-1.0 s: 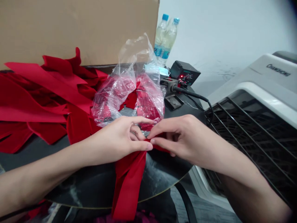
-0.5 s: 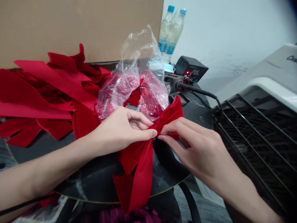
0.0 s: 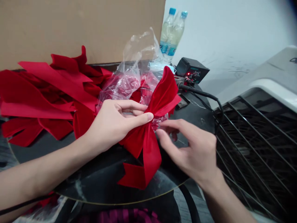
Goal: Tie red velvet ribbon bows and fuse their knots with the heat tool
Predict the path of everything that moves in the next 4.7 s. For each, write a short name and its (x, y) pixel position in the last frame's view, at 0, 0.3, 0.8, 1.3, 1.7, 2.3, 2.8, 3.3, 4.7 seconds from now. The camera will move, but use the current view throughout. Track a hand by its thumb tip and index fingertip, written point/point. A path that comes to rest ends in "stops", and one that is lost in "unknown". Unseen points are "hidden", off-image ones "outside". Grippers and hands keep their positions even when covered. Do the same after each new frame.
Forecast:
red velvet bow: (150, 119) (150, 120) (150, 118) (156, 123) (155, 124) (156, 127) (156, 131) (156, 130) (146, 126)
black soldering iron: (185, 87) (185, 87) (185, 87) (185, 87) (185, 87) (185, 87) (185, 87) (185, 87) (229, 125)
left hand: (150, 122)/(148, 109) (151, 121)/(149, 109) (151, 117)/(148, 98) (158, 125)/(151, 102) (158, 116)/(148, 107) (155, 128)/(151, 120) (158, 131)/(160, 130) (156, 128)/(161, 126) (147, 126)/(152, 123)
right hand: (161, 129)/(159, 124) (154, 128)/(151, 129) (147, 162)/(153, 168) (180, 129)/(176, 121) (171, 128)/(165, 126) (159, 129)/(158, 133) (158, 126)/(158, 133) (165, 125)/(162, 133) (229, 122)/(233, 121)

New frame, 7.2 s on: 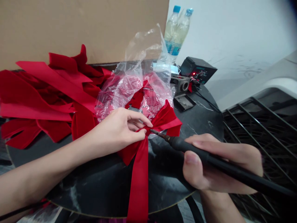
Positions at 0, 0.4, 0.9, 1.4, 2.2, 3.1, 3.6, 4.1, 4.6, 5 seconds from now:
red velvet bow: (148, 131) (146, 131) (148, 132) (147, 132) (147, 132) (146, 130) (147, 126) (143, 131) (127, 162) (112, 178)
black soldering iron: (202, 155) (207, 163) hidden hidden (197, 160) (242, 87) (193, 84) (190, 87) stops
left hand: (148, 134)/(152, 130) (146, 133)/(152, 129) (148, 134)/(155, 130) (148, 134)/(155, 130) (147, 134)/(154, 130) (147, 129)/(152, 127) (146, 126)/(152, 122) (145, 128)/(135, 117) (115, 170)/(102, 150) (103, 177)/(97, 156)
right hand: (181, 148)/(187, 145) (180, 157)/(190, 163) unknown

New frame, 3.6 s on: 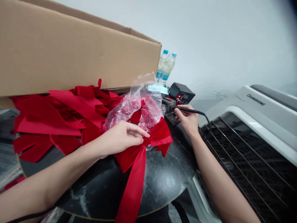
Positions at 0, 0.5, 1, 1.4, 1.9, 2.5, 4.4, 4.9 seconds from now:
red velvet bow: (145, 141) (145, 146) (134, 169) (127, 179) (107, 174) (97, 185) outside hidden
red velvet bow with silver tie: hidden hidden hidden hidden hidden hidden (76, 89) (64, 94)
left hand: (145, 141)/(149, 138) (147, 144)/(140, 136) (130, 173)/(121, 160) (123, 178)/(117, 164) (101, 177)/(103, 157) (93, 185)/(89, 170) outside (58, 136)/(63, 113)
right hand: (175, 109)/(178, 107) (177, 115)/(176, 120) (173, 170)/(171, 161) (147, 188)/(146, 191) (116, 188)/(110, 189) (108, 197)/(104, 199) (91, 78)/(88, 79) (74, 91)/(83, 97)

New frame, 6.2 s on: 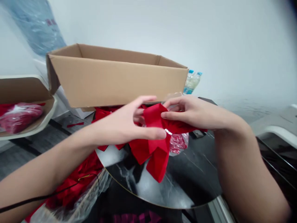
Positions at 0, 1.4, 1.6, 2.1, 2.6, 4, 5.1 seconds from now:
red velvet bow with silver tie: (162, 131) (174, 147) (173, 151) (173, 151) (173, 151) (173, 151) (183, 158)
short red velvet strip: hidden (164, 125) (166, 126) (173, 125) (176, 124) (175, 128) (199, 187)
left hand: (156, 122)/(156, 101) (171, 153)/(174, 152) (175, 139)/(174, 138) (172, 125)/(169, 121) (174, 125)/(175, 122) (171, 128)/(173, 126) (190, 168)/(183, 158)
right hand: (165, 111)/(165, 115) (166, 126)/(163, 128) (167, 126)/(164, 130) (181, 127)/(178, 124) (179, 125)/(177, 121) (174, 131)/(172, 129) (206, 189)/(209, 200)

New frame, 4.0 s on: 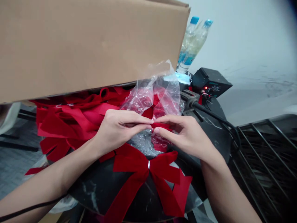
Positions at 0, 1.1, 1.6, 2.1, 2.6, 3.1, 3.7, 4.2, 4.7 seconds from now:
red velvet bow with silver tie: (149, 165) (160, 186) (173, 168) (172, 151) stops
short red velvet strip: (157, 125) (184, 209) (209, 176) (189, 163) (170, 151) (174, 155) stops
left hand: (150, 127)/(153, 123) (171, 196)/(164, 173) (176, 174)/(179, 173) (170, 142)/(165, 143) (172, 152)/(168, 152) (169, 148)/(162, 151) (168, 143)/(162, 143) (168, 145)/(163, 143) (170, 148)/(163, 143)
right hand: (155, 130)/(152, 126) (192, 215)/outside (213, 181)/(222, 189) unknown

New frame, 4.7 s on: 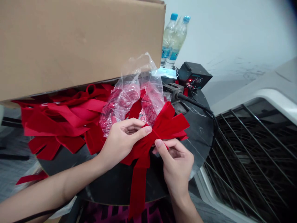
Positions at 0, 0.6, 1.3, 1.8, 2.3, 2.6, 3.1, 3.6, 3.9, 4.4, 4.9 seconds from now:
red velvet bow with silver tie: (153, 134) (152, 139) (157, 139) (161, 148) (152, 146) (143, 126) (145, 129) (147, 137) (147, 137) (150, 144) (147, 147)
short red velvet strip: (157, 139) (158, 141) (162, 140) (158, 157) (152, 135) (148, 122) (151, 126) (152, 145) (154, 146) (155, 151) hidden
left hand: (154, 133)/(149, 129) (154, 142)/(143, 133) (155, 150)/(151, 137) (150, 127)/(145, 142) (154, 144)/(147, 149) (146, 130)/(140, 127) (148, 127)/(141, 128) (150, 133)/(143, 138) (149, 134)/(145, 140) (152, 139)/(150, 127) (150, 145)/(146, 129)
right hand: (156, 139)/(157, 147) (158, 143)/(161, 149) (159, 143)/(162, 145) (167, 153)/(165, 146) unknown

